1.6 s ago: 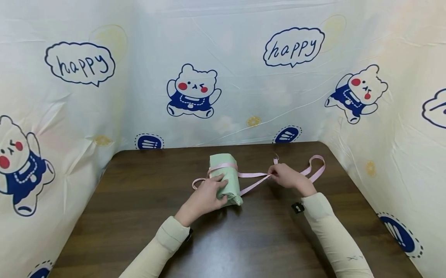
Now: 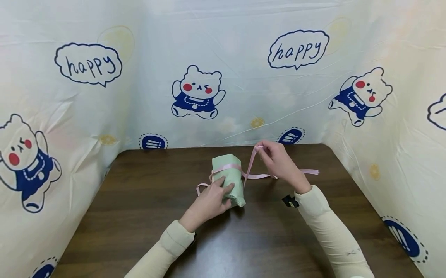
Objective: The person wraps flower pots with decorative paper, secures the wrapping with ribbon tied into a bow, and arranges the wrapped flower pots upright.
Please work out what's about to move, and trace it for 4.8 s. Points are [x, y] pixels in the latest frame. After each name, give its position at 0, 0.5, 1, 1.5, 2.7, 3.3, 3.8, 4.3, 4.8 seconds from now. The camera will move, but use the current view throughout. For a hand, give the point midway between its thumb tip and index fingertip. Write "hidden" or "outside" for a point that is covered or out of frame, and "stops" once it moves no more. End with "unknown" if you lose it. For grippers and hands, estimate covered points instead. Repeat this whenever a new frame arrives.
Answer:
left hand: [225, 192] [226, 193] [227, 193] [228, 193] [229, 193] [229, 193] [231, 193] [229, 192] [220, 184]
right hand: [249, 152] [257, 146] [264, 142] [228, 133] [278, 136] [281, 138] [226, 137] [233, 185] [224, 190]

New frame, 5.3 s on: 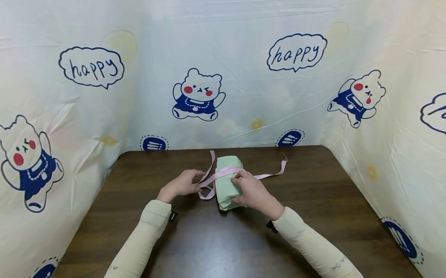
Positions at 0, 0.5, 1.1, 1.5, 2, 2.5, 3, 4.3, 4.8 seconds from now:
left hand: [197, 181] [169, 182] [127, 156] [130, 170] [223, 192] [233, 194] stops
right hand: [225, 191] [224, 191] [225, 192] [225, 190] [225, 192] [240, 181] [242, 180] unknown

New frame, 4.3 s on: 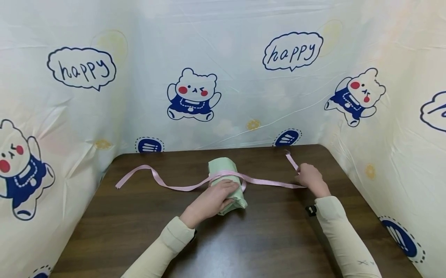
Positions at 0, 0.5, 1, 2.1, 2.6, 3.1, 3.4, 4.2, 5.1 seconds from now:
left hand: [230, 196] [229, 197] [228, 197] [224, 195] [216, 191] stops

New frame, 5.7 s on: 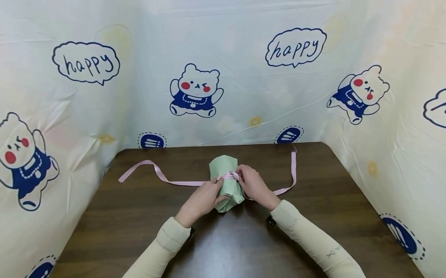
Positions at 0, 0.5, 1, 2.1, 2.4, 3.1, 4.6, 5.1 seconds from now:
right hand: [230, 176] [230, 179] [233, 181] [240, 172] [243, 163] [262, 166] [241, 178] [231, 182]

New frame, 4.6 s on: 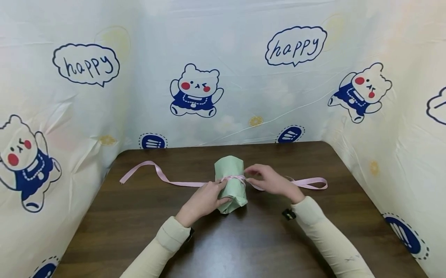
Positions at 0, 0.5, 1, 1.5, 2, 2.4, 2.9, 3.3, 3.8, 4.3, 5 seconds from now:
pink ribbon: [233, 178] [229, 179] [228, 180] [228, 181] [228, 181] [228, 181] [227, 182] stops
left hand: [224, 191] [214, 187] [205, 191] [200, 193] [199, 187] [211, 189] [207, 191] [204, 192] [202, 190] [202, 193] [197, 190]
right hand: [242, 178] [232, 182] [233, 181] [232, 182] [232, 182] [232, 183] stops

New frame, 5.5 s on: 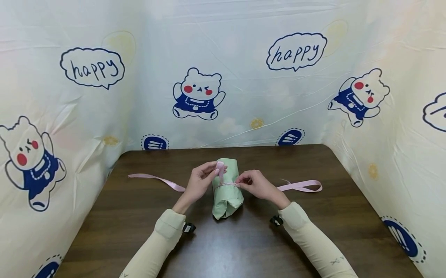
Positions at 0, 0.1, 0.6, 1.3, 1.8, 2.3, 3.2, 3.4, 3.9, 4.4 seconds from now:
pink ribbon: [226, 184] [226, 184] [226, 183] [228, 183] [227, 183] [227, 181] [225, 173] [226, 175] [224, 178] [223, 178]
right hand: [229, 186] [229, 186] [228, 186] [241, 189] [228, 173] [223, 161] [213, 167] [218, 175] [221, 183] [220, 180]

